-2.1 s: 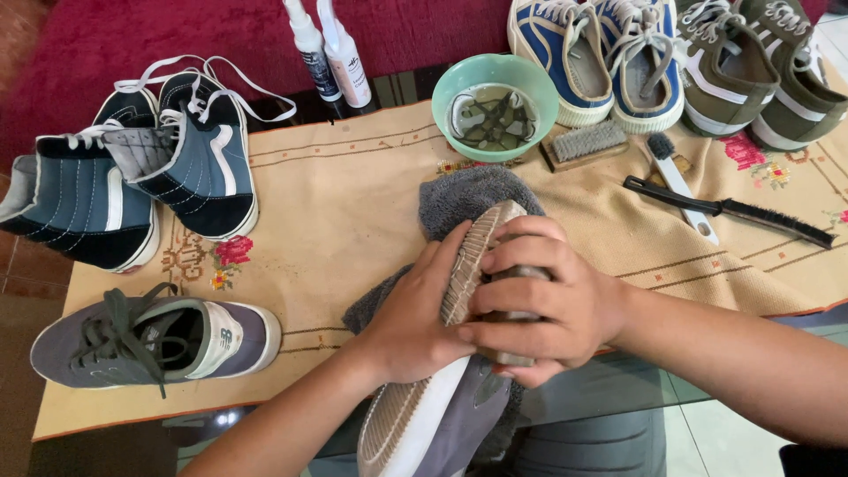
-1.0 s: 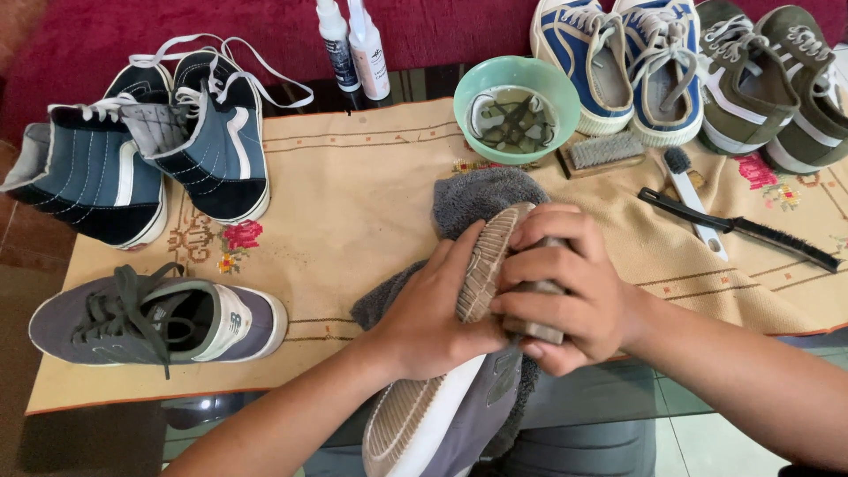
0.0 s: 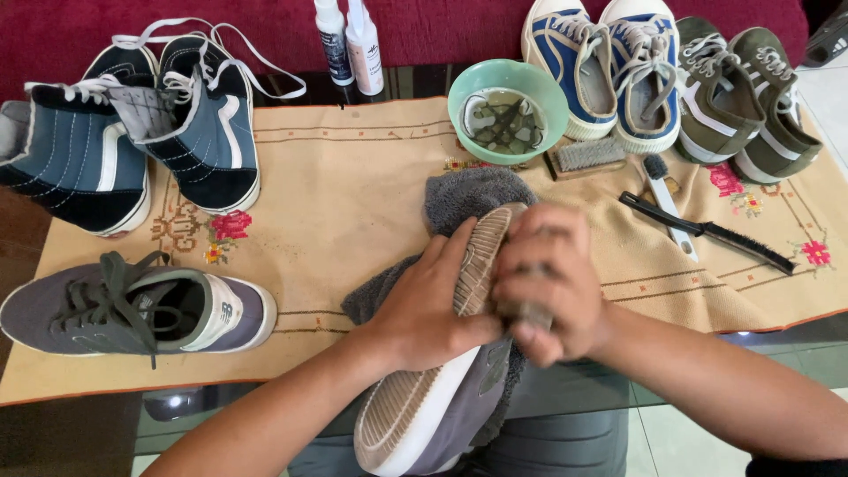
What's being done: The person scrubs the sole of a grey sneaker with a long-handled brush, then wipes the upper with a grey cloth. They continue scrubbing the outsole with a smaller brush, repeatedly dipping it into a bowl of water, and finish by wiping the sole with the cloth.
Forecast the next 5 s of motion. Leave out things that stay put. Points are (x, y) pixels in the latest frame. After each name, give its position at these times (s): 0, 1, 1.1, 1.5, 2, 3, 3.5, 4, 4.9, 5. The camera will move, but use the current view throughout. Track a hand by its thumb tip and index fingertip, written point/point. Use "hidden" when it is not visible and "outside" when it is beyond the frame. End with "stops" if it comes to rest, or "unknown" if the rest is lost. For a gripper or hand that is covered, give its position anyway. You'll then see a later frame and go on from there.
wooden block brush with dark bristles: (527, 285) (531, 281) (540, 216) (544, 212) (523, 288) (542, 196) (539, 228) (528, 279) (550, 218) (546, 195)
left hand: (501, 325)/(480, 213) (495, 324)/(486, 218) (499, 321)/(472, 218) (499, 321)/(471, 217) (506, 327)/(481, 215) (502, 327)/(469, 220) (502, 326)/(473, 218) (505, 324)/(498, 229) (502, 331)/(473, 219) (503, 328)/(474, 220)
right hand: (524, 331)/(497, 293) (529, 329)/(499, 297) (536, 236)/(516, 208) (540, 230)/(523, 203) (515, 335)/(492, 301) (536, 207)/(524, 186) (533, 255)/(511, 231) (526, 324)/(500, 292) (545, 240)/(526, 221) (541, 206)/(525, 190)

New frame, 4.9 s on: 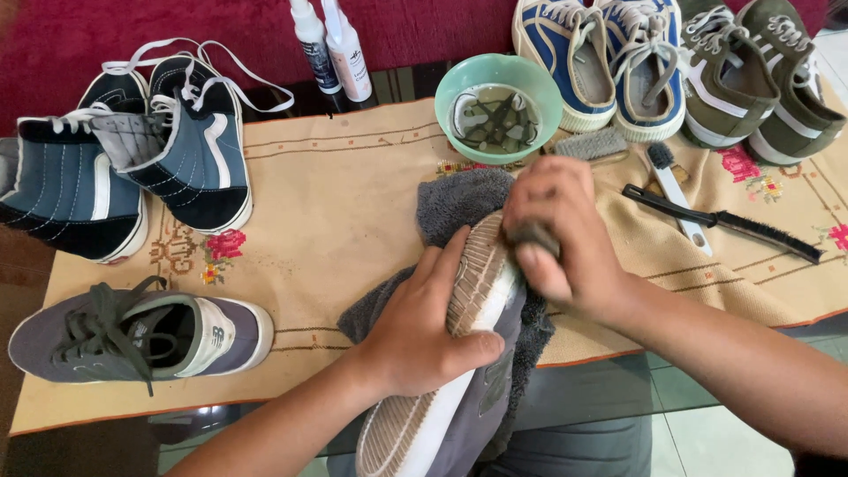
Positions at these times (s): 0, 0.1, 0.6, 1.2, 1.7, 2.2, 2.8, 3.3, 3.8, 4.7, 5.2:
wooden block brush with dark bristles: (534, 225) (536, 204) (549, 223) (593, 170) (644, 199) (641, 238) (604, 263) (622, 253) (625, 200) (577, 307) (656, 237)
left hand: (497, 343)/(464, 226) (497, 341)/(465, 226) (495, 339)/(464, 225) (491, 339)/(462, 224) (472, 355)/(476, 227) (488, 343)/(484, 222) stops
right hand: (528, 250)/(512, 228) (524, 212)/(510, 194) (535, 243)/(515, 218) (580, 177)/(579, 144) (622, 202)/(552, 160) (536, 256)/(522, 209) (538, 300)/(511, 239) (548, 285)/(525, 236) (557, 204)/(533, 183) (536, 353)/(499, 296) (545, 244)/(525, 213)

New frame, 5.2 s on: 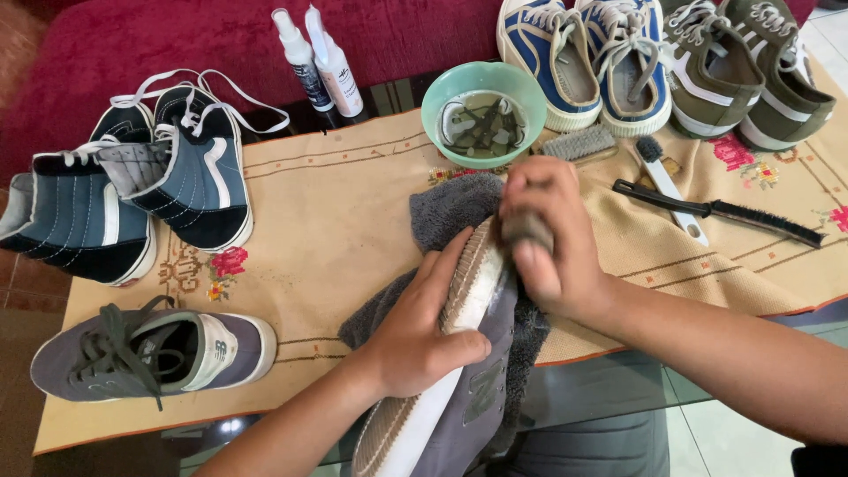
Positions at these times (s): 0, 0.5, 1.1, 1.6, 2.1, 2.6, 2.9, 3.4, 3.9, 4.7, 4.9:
grey sneaker without laces: (443, 364) (443, 366) (441, 367) (447, 363) (440, 361) (392, 329) (399, 363) (392, 371) (389, 366) (394, 349) (387, 351)
wooden block brush with dark bristles: (527, 223) (526, 196) (513, 292) (532, 199) (557, 192) (580, 217) stops
grey fluffy cloth: (462, 262) (462, 262) (462, 262) (462, 262) (462, 262) (489, 304) (500, 318) (474, 318) (474, 316) (503, 305) (500, 315)
left hand: (481, 343)/(470, 227) (482, 344)/(469, 227) (483, 344)/(472, 227) (486, 341)/(468, 224) (474, 341)/(461, 226) (420, 316)/(360, 175) (452, 355)/(425, 208) (456, 343)/(390, 210) (462, 345)/(382, 213) (431, 355)/(409, 197) (421, 387)/(409, 194)
right hand: (522, 242)/(504, 213) (525, 200)/(504, 186) (512, 343)/(473, 291) (508, 202)/(497, 185) (527, 208)/(544, 186) (505, 227)/(503, 216) (484, 197)/(472, 176) (469, 281)/(455, 247) (458, 361)/(427, 323) (538, 148)/(555, 187) (492, 274)/(484, 229)

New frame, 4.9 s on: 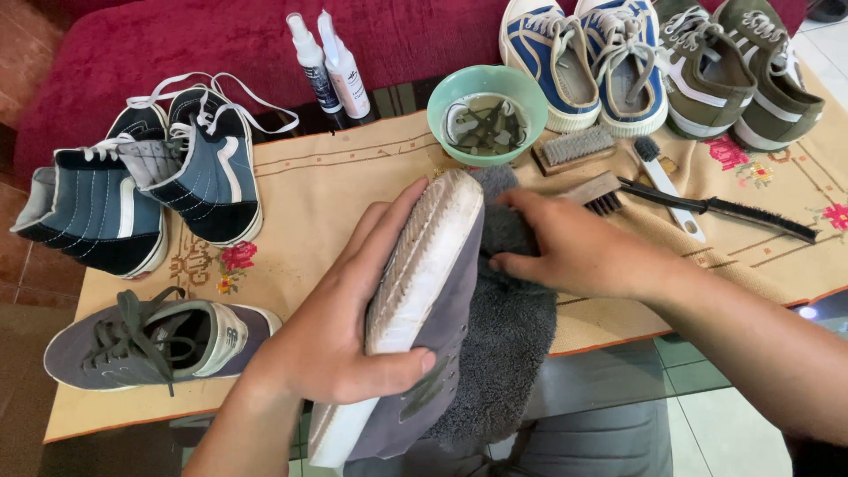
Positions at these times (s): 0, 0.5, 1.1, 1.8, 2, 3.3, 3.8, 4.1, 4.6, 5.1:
grey sneaker without laces: (401, 325) (353, 319) (429, 345) stops
wooden block brush with dark bristles: (587, 196) (587, 196) (575, 206) (488, 92) (460, 98) (482, 64) (483, 70) (476, 83) (435, 157) (455, 171)
grey fluffy cloth: (506, 305) (482, 310) (502, 296) stops
left hand: (434, 357)/(423, 180) (329, 330)/(356, 217) (475, 308)/(459, 213) (475, 308)/(451, 213) (473, 308)/(449, 211) (474, 309)/(451, 213) (472, 310)/(451, 212) (472, 309)/(453, 213) (470, 322)/(448, 210) (474, 320)/(451, 206)
right hand: (498, 266)/(491, 223) (496, 197)/(492, 158) (607, 227)/(552, 192) (496, 67)/(492, 93) (478, 96)/(490, 96) (505, 97)/(493, 53) (500, 91)/(519, 19) (508, 113)/(504, 46) (491, 267)/(478, 208) (484, 263)/(470, 216)

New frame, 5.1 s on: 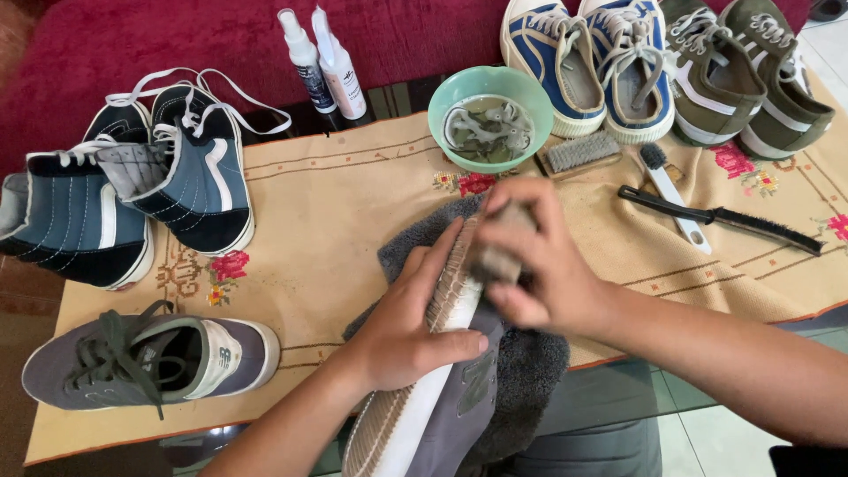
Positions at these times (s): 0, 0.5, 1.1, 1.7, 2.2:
wooden block brush with dark bristles: (501, 244) (500, 235) (500, 205) (487, 301) (496, 218)
right hand: (495, 287)/(478, 234) (497, 276)/(474, 219) (501, 221)/(488, 178) (492, 356)/(445, 311) (497, 240)/(479, 190)

